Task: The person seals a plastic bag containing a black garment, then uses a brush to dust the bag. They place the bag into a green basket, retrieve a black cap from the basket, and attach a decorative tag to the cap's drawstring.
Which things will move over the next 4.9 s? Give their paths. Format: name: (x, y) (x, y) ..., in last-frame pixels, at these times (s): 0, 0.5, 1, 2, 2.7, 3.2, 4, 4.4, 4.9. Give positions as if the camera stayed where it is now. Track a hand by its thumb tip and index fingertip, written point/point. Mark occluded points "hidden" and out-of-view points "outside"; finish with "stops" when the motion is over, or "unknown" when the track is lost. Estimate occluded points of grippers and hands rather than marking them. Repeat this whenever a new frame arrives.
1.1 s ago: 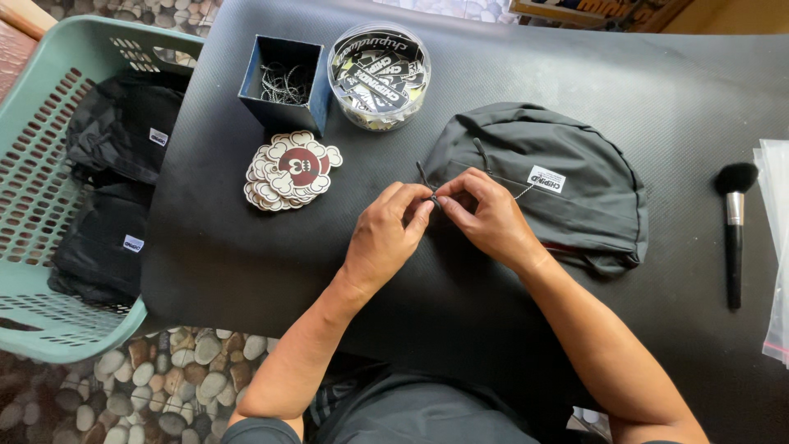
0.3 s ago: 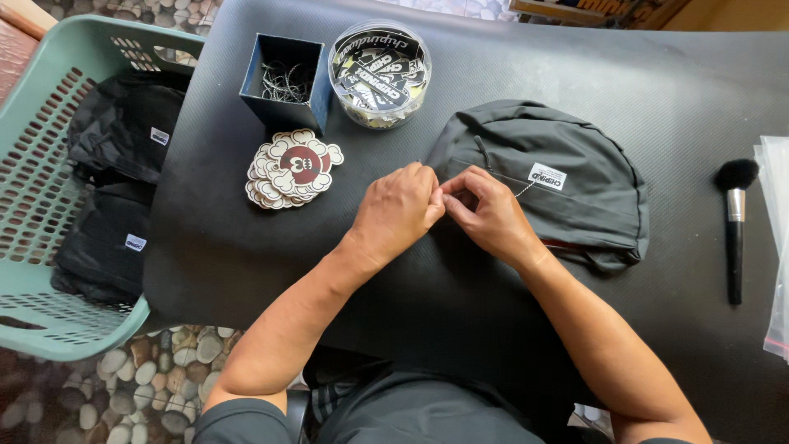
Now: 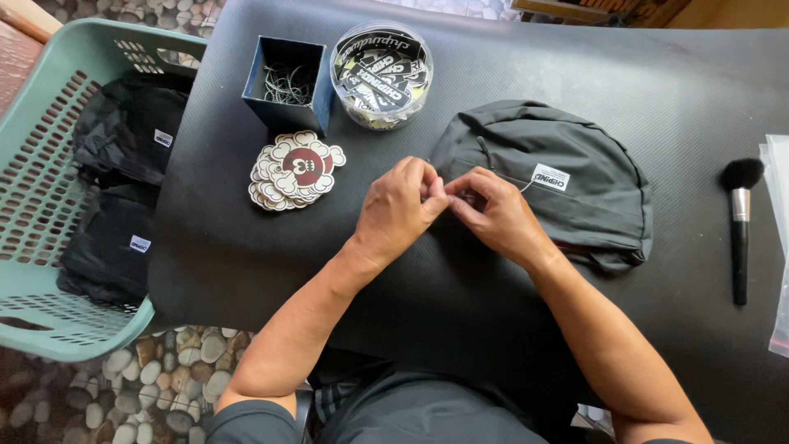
red and white skull-and-bones tag: (303, 165) (303, 165) (303, 165) (303, 165) (291, 161) (444, 162) (505, 106) (483, 100) (537, 113)
thin white tag string: (515, 186) (454, 196) (452, 191) (468, 182) stops
left hand: (440, 183)/(428, 187) (426, 146)/(428, 159) (440, 136)/(441, 141) (351, 180)/(291, 139) (328, 178)/(258, 138) (472, 200)/(426, 125) (495, 118)/(484, 114) (471, 111)/(457, 122) (489, 133)/(476, 144)
right hand: (447, 201)/(446, 193) (496, 200)/(496, 191) (487, 174)/(487, 159) (495, 167)/(499, 151) (492, 168)/(497, 154) (486, 183)/(489, 159) (529, 151)/(531, 136) (499, 166)/(508, 156) (538, 142)/(533, 148)

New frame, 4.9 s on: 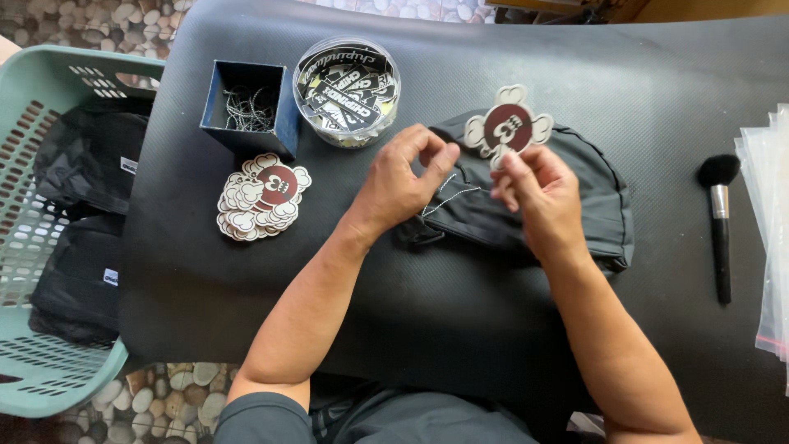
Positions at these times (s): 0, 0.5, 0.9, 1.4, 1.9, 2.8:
red and white skull-and-bones tag: (508, 127) (515, 126) (500, 133) (479, 148) (475, 149) (470, 149)
thin white tag string: (443, 199) (458, 188) (471, 180) hidden hidden (470, 171)
left hand: (458, 152)/(447, 163) (474, 196)/(467, 188) (467, 181)/(466, 176) (464, 176)/(463, 169) (467, 176)/(465, 169) (471, 173)/(470, 171)
right hand: (511, 155)/(506, 161) (518, 151)/(512, 153) (509, 160)/(511, 149) (494, 172)/(506, 136) (488, 174)/(498, 136) (483, 172)/(480, 150)

